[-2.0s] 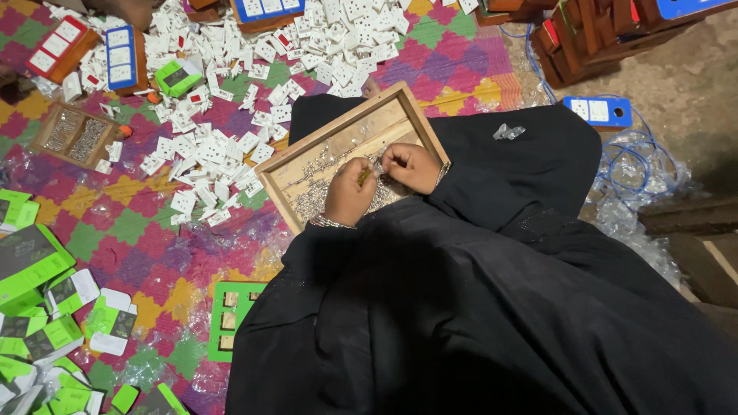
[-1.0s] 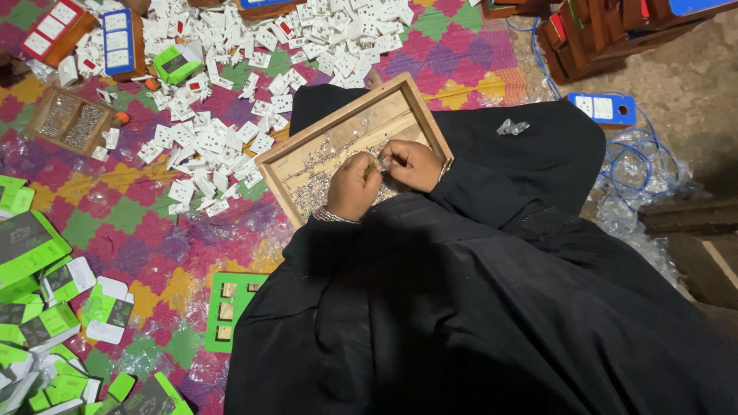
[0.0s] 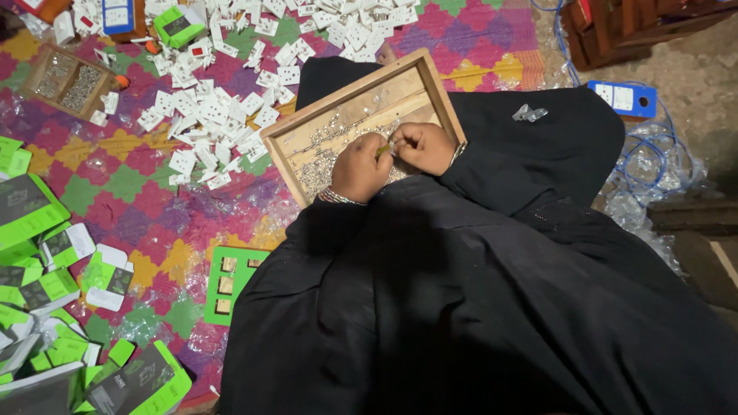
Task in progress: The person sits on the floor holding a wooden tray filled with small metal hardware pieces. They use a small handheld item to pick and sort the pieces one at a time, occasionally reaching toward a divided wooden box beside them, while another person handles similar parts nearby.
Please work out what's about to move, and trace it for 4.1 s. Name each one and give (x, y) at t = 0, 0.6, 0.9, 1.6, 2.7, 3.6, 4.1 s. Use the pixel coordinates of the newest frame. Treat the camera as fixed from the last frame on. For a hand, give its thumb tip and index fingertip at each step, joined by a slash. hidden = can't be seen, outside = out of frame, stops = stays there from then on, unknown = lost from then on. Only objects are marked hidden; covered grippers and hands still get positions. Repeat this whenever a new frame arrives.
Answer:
small yellow screwdriver: (383, 150) (379, 141) (392, 133) (394, 138) (391, 136) (379, 139) (377, 137)
small clear plastic piece: (393, 145) (400, 127) (402, 123) (402, 134) (397, 131) (390, 144) (386, 140)
left hand: (385, 152)/(382, 149) (383, 148)/(379, 130) (387, 149)/(386, 129) (388, 151)/(387, 135) (389, 145)/(383, 135) (385, 146)/(381, 142) (382, 145)/(379, 141)
right hand: (398, 150)/(394, 150) (409, 119)/(405, 122) (412, 115)/(410, 116) (405, 128)/(403, 129) (399, 138)/(407, 141) (392, 152)/(394, 152) (389, 150)/(391, 148)

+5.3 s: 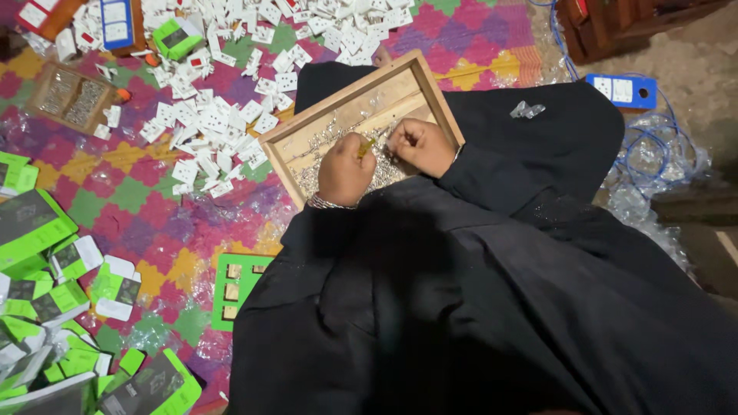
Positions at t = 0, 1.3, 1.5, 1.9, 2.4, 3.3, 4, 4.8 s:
small yellow screwdriver: (368, 145) (242, 154) (223, 156) (285, 116) outside (381, 144) (377, 141) (393, 138)
small clear plastic piece: (384, 141) hidden hidden hidden hidden (393, 136) (387, 138) (403, 129)
left hand: (369, 150)/(366, 146) (251, 144)/(247, 134) (223, 174)/(218, 169) (297, 117)/(287, 97) outside (391, 147)/(384, 143) (387, 145)/(382, 144) (391, 145)/(390, 134)
right hand: (395, 144)/(395, 147) (409, 155)/(400, 140) (414, 165)/(412, 147) (412, 169)/(411, 158) (407, 146)/(401, 139) (395, 139)/(394, 128) (394, 142)/(393, 142) (406, 114)/(403, 115)

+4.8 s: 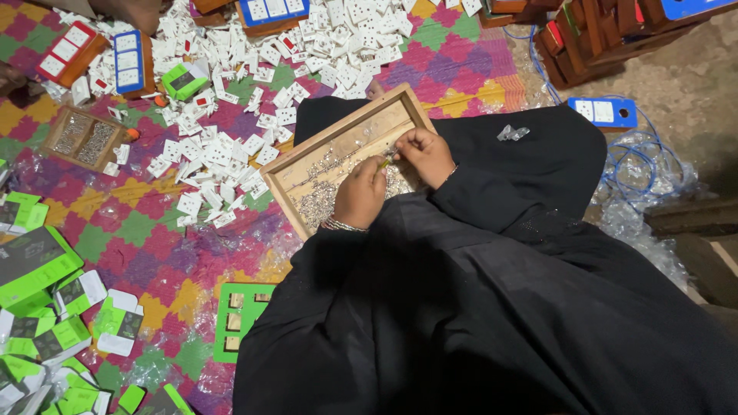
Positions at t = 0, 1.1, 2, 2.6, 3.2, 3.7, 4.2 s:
small yellow screwdriver: (384, 163) (381, 170) (351, 149) (369, 165) (378, 161) (370, 162) (369, 163)
small clear plastic piece: (393, 154) hidden hidden (378, 170) (386, 166) stops
left hand: (382, 170)/(381, 159) (380, 173)/(377, 167) (354, 156)/(350, 154) (378, 172)/(375, 173) (375, 169)/(370, 163) (369, 170)/(365, 164) (376, 172)/(370, 155)
right hand: (395, 140)/(393, 142) (387, 169)/(386, 164) (386, 203)/(389, 200) (386, 175)/(389, 175) (391, 176)/(394, 178) (392, 169)/(395, 169) (392, 167)/(394, 167)

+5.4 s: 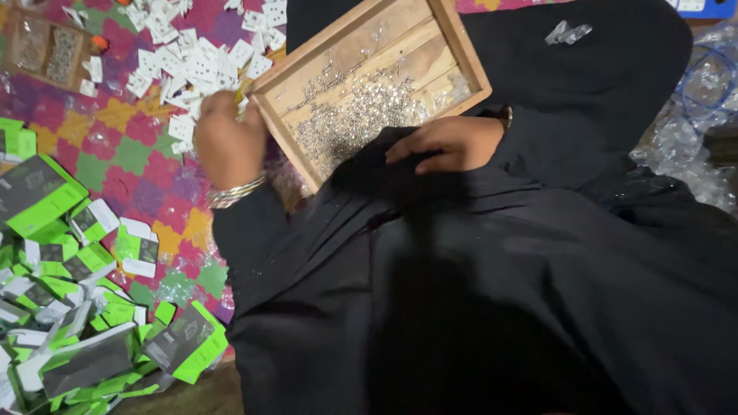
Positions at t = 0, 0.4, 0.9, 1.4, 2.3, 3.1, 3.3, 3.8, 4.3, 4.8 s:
small yellow screwdriver: (242, 92) (391, 80) (454, 87) (394, 86) (386, 74) (391, 72) stops
small clear plastic piece: hidden hidden hidden (412, 75) (397, 65) (405, 71) (409, 77) (406, 73) (406, 72) (410, 68)
left hand: (249, 105)/(234, 98) (384, 91)/(386, 78) (441, 89)/(439, 85) (401, 89)/(401, 84) (397, 79)/(388, 79) (405, 79)/(399, 77) (401, 78)/(400, 77) (403, 78)/(399, 78) (408, 79)/(406, 74) (406, 79)/(400, 80)
right hand: (420, 175)/(389, 161) (412, 195)/(382, 177) (420, 203)/(394, 186) (416, 89)/(413, 71) (400, 71)/(399, 71) (410, 74)/(406, 71) (414, 72)/(411, 72) (413, 74)/(412, 75) (413, 77)/(412, 76) (413, 82)/(411, 81)

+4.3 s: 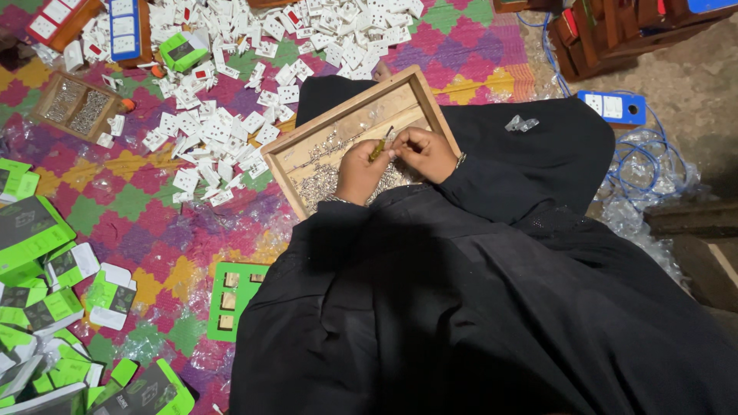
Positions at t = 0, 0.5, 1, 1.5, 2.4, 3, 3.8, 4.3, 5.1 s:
small yellow screwdriver: (379, 148) (382, 149) (384, 147) (394, 144) (388, 146) (390, 147) (385, 152) (377, 145) (386, 144)
small clear plastic piece: (390, 148) (393, 144) (393, 143) (403, 137) (399, 140) (397, 143) (398, 150) stops
right hand: (396, 151)/(394, 151) (395, 155)/(394, 155) (399, 163)/(395, 165) (411, 124)/(408, 128) (396, 147)/(395, 143) (397, 149)/(404, 153) (390, 159)/(403, 162) stops

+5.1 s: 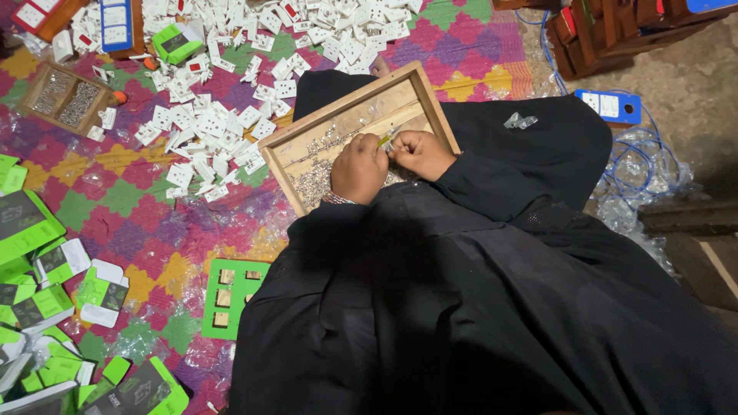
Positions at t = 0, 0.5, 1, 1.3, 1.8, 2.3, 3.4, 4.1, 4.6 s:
small yellow screwdriver: (384, 139) (378, 137) (381, 143) (384, 146) (382, 144) (358, 139) (216, 136) (359, 131) (359, 138)
small clear plastic piece: (391, 143) (387, 143) (392, 138) (392, 142) (390, 142) (371, 112) hidden (369, 110) (369, 114)
left hand: (382, 149)/(376, 143) (374, 147)/(370, 139) (386, 148)/(382, 142) (389, 153)/(383, 146) (385, 151)/(381, 144) (367, 145)/(359, 141) (226, 148)/(212, 134) (366, 131)/(362, 122) (368, 140)/(362, 132)
right hand: (389, 153)/(397, 157) (392, 154)/(396, 155) (396, 143)/(393, 144) (390, 146)/(389, 143) (395, 147)/(388, 138) (400, 141)/(398, 126) (462, 404)/(464, 363) (401, 173)/(395, 153) (398, 163)/(396, 157)

